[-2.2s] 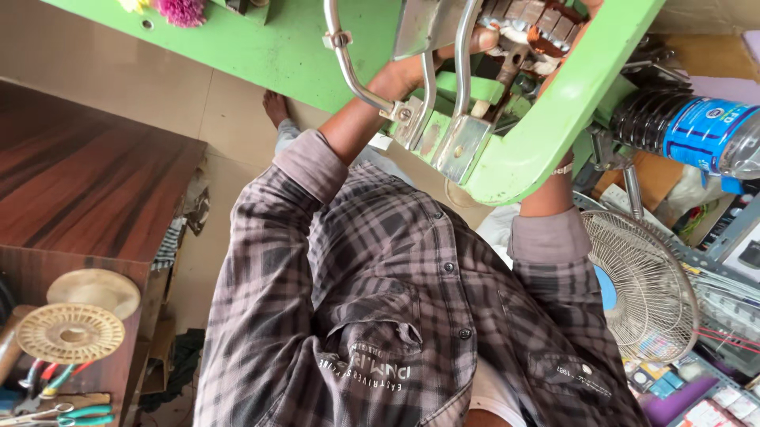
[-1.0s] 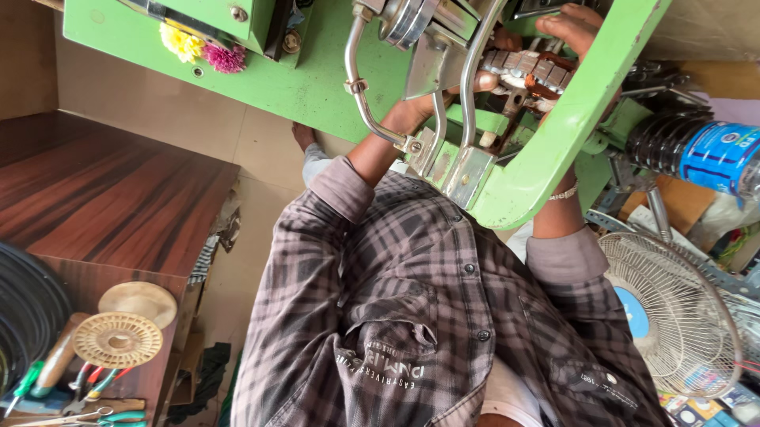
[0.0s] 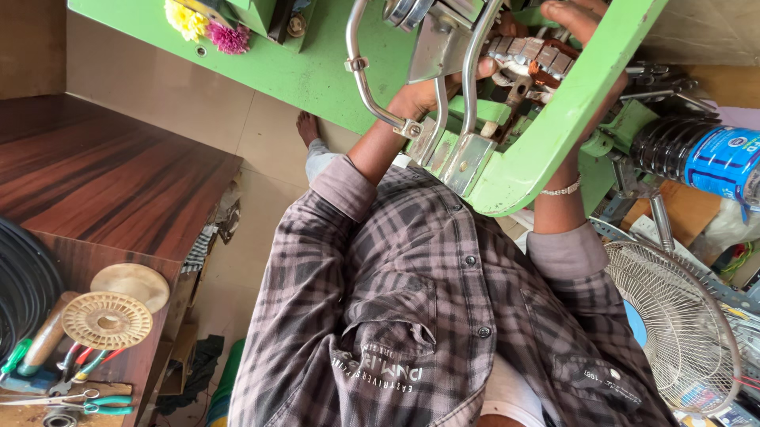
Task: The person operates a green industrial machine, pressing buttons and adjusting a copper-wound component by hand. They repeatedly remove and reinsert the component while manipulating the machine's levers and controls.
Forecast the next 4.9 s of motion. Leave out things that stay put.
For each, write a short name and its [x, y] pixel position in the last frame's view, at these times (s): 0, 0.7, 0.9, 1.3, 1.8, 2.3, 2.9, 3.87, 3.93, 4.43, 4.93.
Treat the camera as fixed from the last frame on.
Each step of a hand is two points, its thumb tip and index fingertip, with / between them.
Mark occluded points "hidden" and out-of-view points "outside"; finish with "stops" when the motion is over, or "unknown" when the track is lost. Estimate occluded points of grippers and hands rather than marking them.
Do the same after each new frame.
copper-wound stator: [532, 57] [521, 41] [533, 41] [532, 51] [540, 44] [534, 48] [555, 27] [555, 27] [566, 20] [562, 29] [570, 25]
curved steel winding arm: [356, 65] [356, 65] [356, 65] [341, 55] [345, 71] [342, 59] [374, 52] [392, 43] [396, 40] [386, 24] [390, 29]
chrome machine lever: [661, 223] [661, 223] [661, 223] hidden hidden hidden [650, 200] [633, 213] stops
left hand: [494, 67]/[494, 27] [485, 59]/[488, 28] [477, 52]/[468, 2] [351, 40]/[381, 18] [340, 39]/[391, 2] [349, 49]/[391, 13] [378, 35]/[413, 7] [382, 0]/outside [384, 2]/[394, 1] [386, 19]/[379, 25] unknown
right hand: [558, 60]/[554, 12] [552, 67]/outside [509, 85]/outside [506, 72]/[550, 7] [498, 57]/outside [494, 61]/outside [650, 199]/[662, 194] [626, 86]/[649, 64] [588, 55]/[616, 26] [539, 44]/[575, 4] [539, 42]/outside

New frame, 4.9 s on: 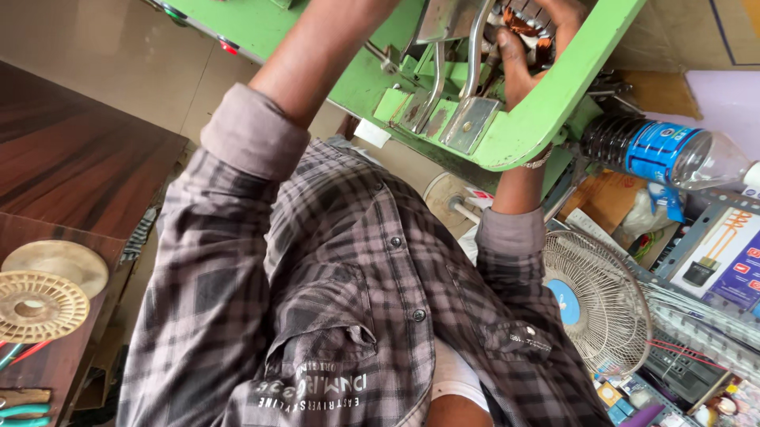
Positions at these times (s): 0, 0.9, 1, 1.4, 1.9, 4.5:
copper-wound stator: [527, 20] [524, 25] [523, 26] [533, 29] [527, 22] [515, 45]
curved steel winding arm: [360, 3] [365, 13] [376, 9] [391, 6] outside hidden
right hand: [498, 36]/outside [548, 26]/[536, 18] [544, 25]/[546, 16] [513, 31]/[534, 14] [509, 19]/[525, 0] [482, 32]/[512, 35]

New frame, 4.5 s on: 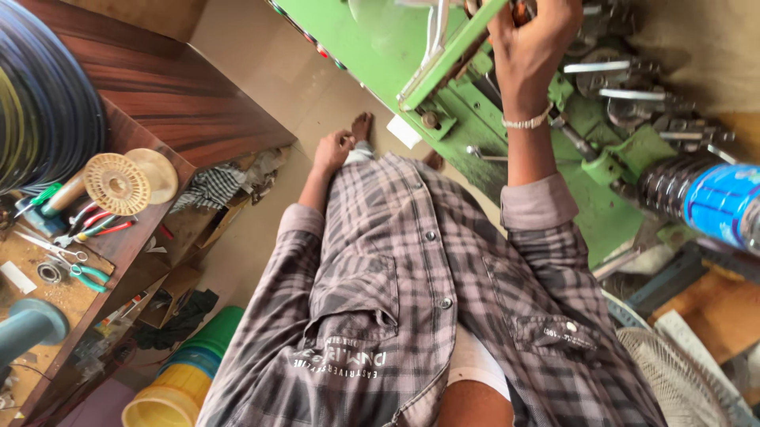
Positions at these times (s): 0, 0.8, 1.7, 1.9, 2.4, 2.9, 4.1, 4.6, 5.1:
copper-wound stator: [520, 9] outside outside outside outside outside outside outside outside
left hand: [353, 138]/[352, 136] [356, 193]/[359, 189] [340, 215]/[343, 209] [345, 213]/[348, 206] [400, 160]/[403, 156] [367, 168]/[371, 163] [310, 143]/[313, 140] [310, 152]/[313, 148] [316, 156]/[318, 153]
right hand: outside/[520, 4] outside outside outside outside outside outside outside outside

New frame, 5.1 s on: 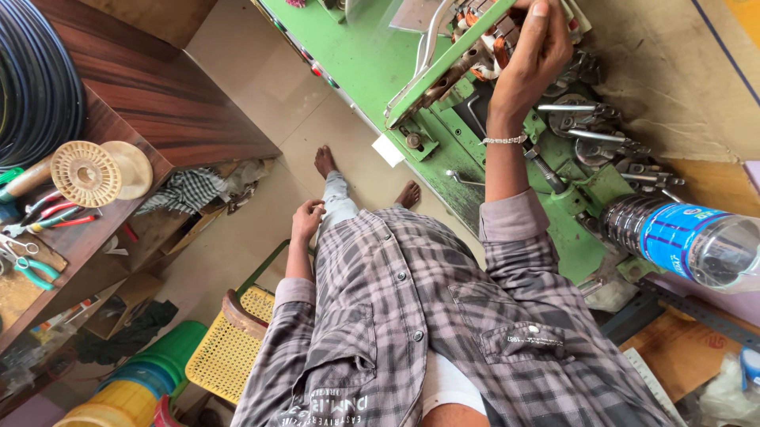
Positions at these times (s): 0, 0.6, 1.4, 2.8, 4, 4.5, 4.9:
copper-wound stator: [493, 38] [507, 35] [514, 37] [504, 45] [467, 69] [493, 38] [488, 47]
left hand: [322, 205]/[324, 201] [321, 204]/[323, 201] [327, 193]/[331, 198] [328, 184]/[339, 196] [310, 223]/[317, 227] [278, 95]/[289, 86] [283, 77]/[280, 71]
right hand: [545, 8]/[518, 16] [566, 25]/[534, 4] [512, 96]/[524, 54] [496, 78]/[531, 36] [508, 59]/[519, 46] [542, 26]/[528, 18] [527, 40]/[512, 38]

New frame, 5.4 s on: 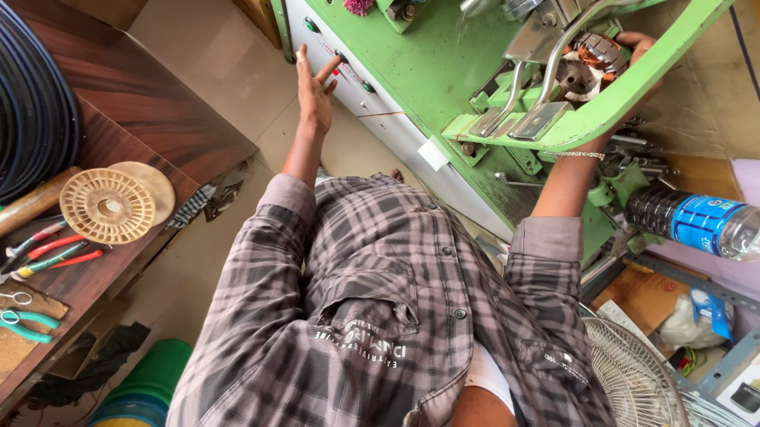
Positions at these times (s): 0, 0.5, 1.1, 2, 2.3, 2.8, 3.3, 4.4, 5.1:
copper-wound stator: [600, 56] [599, 62] [589, 65] [582, 64] [588, 68] [590, 45] [599, 44] [605, 43] [575, 53]
left hand: [298, 57]/[303, 42] [289, 40]/[297, 29] [275, 34]/[297, 22] [315, 168]/[309, 166] [328, 152]/[326, 150] [331, 157]/[328, 154] [331, 156]/[329, 154] [333, 155]/[331, 153] [354, 141]/[358, 138]
right hand: [642, 41]/[616, 43] [642, 56]/[617, 55] [638, 56]/[617, 55] [641, 54]/[618, 53] [634, 65]/[611, 60] [622, 58]/[601, 50] [622, 66]/[607, 51] [624, 64]/[601, 54] [612, 66]/[602, 59]

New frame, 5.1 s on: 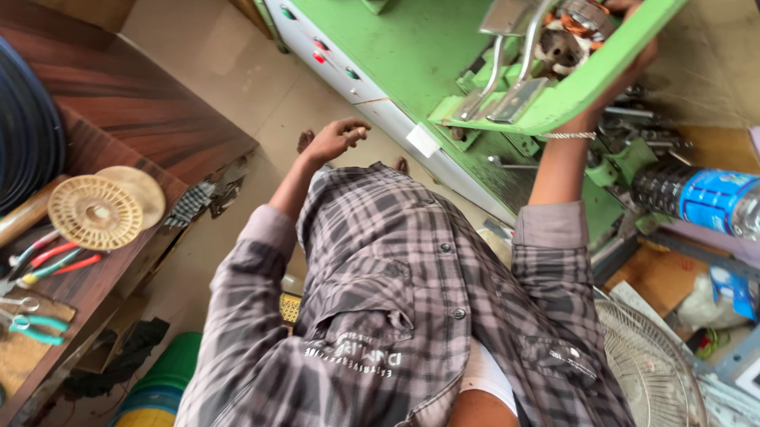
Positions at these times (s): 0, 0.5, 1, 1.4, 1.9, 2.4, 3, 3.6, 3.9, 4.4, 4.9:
copper-wound stator: [587, 18] [561, 19] [561, 19] [561, 19] [561, 19] [528, 32] [543, 49] [576, 27] [586, 20] [598, 26] outside
chrome machine lever: [582, 267] [582, 267] [582, 267] [582, 267] [582, 267] [582, 267] hidden hidden hidden hidden [608, 145]
left hand: [364, 131]/[368, 127] [454, 25]/[464, 15] [493, 53]/[496, 18] [438, 123]/[459, 77] [434, 129]/[465, 86] [422, 105]/[445, 87] [426, 120]/[438, 117] [461, 102]/[468, 111] [478, 87]/[480, 103] [439, 116]/[447, 85] [294, 163]/[297, 155]
right hand: [638, 23]/[626, 16] [645, 95]/[625, 94] [626, 133]/[614, 131] [549, 72]/[541, 79] [488, 76]/[490, 66] [505, 71]/[505, 63] [512, 85]/[512, 91] [526, 72]/[534, 67] [530, 70]/[537, 67] [528, 99]/[545, 65] [599, 148]/[621, 144]

